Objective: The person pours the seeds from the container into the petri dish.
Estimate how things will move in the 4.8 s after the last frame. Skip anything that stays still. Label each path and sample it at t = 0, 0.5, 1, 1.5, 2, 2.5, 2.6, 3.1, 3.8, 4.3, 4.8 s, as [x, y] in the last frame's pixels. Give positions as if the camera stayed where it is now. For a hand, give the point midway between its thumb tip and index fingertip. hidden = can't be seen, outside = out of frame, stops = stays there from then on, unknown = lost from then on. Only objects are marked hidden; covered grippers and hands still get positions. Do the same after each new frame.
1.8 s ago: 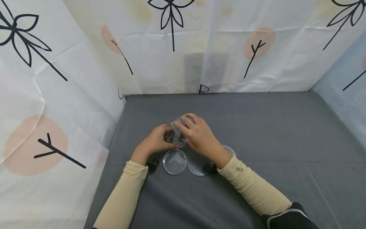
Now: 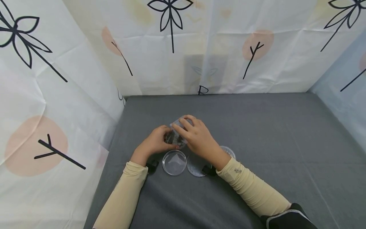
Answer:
clear square plastic seed container: [182, 130] [182, 131] [182, 130] [183, 128] [193, 119] [211, 115] [214, 115] [229, 119] [233, 120] stops
right hand: [177, 131] [177, 130] [177, 131] [183, 127] [194, 119] [212, 114] [215, 114] [230, 117] [232, 117] [209, 126] [202, 136]

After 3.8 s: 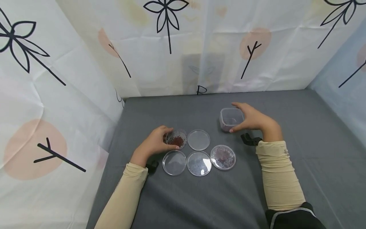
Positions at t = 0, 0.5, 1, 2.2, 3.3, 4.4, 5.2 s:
clear round petri dish lid: [198, 140] [198, 140] [198, 140] [199, 140] [199, 136] [201, 127] [202, 128]
right hand: [230, 116] [207, 125] [201, 136] [201, 141] [199, 135] [203, 128] [201, 126]

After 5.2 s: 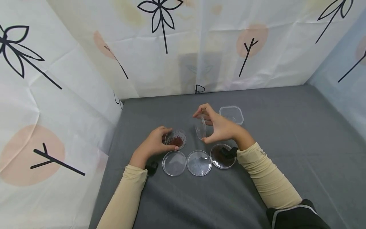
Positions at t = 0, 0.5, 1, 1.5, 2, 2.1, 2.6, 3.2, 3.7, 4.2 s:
clear round petri dish lid: [200, 127] [197, 127] [196, 129] [193, 129] [191, 134] [191, 134] [187, 138] [186, 140] [184, 139] [182, 138]
right hand: [199, 126] [192, 128] [191, 130] [191, 131] [191, 138] [191, 139] [187, 144] [187, 146] [184, 145] [182, 143]

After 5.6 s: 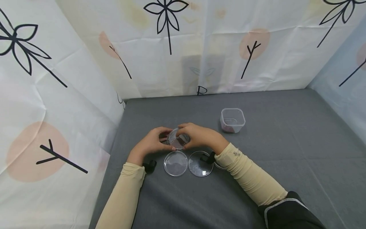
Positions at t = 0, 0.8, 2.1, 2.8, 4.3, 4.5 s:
left hand: [173, 140] [171, 140] [171, 141] [171, 141] [168, 146] [169, 150]
right hand: [179, 144] [176, 145] [195, 125] [218, 118] [234, 116] [234, 116]

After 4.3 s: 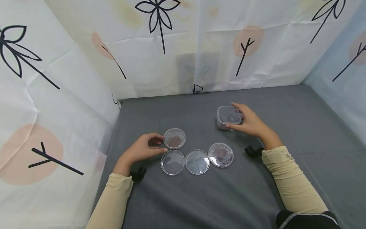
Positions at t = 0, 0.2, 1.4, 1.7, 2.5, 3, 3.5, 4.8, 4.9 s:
clear square plastic seed container: [229, 118] [229, 118] [228, 119] [226, 120] [209, 123] [198, 132] [187, 141] [181, 146] [181, 147]
left hand: [164, 146] [165, 150] [171, 164] stops
right hand: [229, 114] [229, 114] [230, 116] [228, 117] [209, 123] [198, 130] [186, 140] [175, 150] [175, 151]

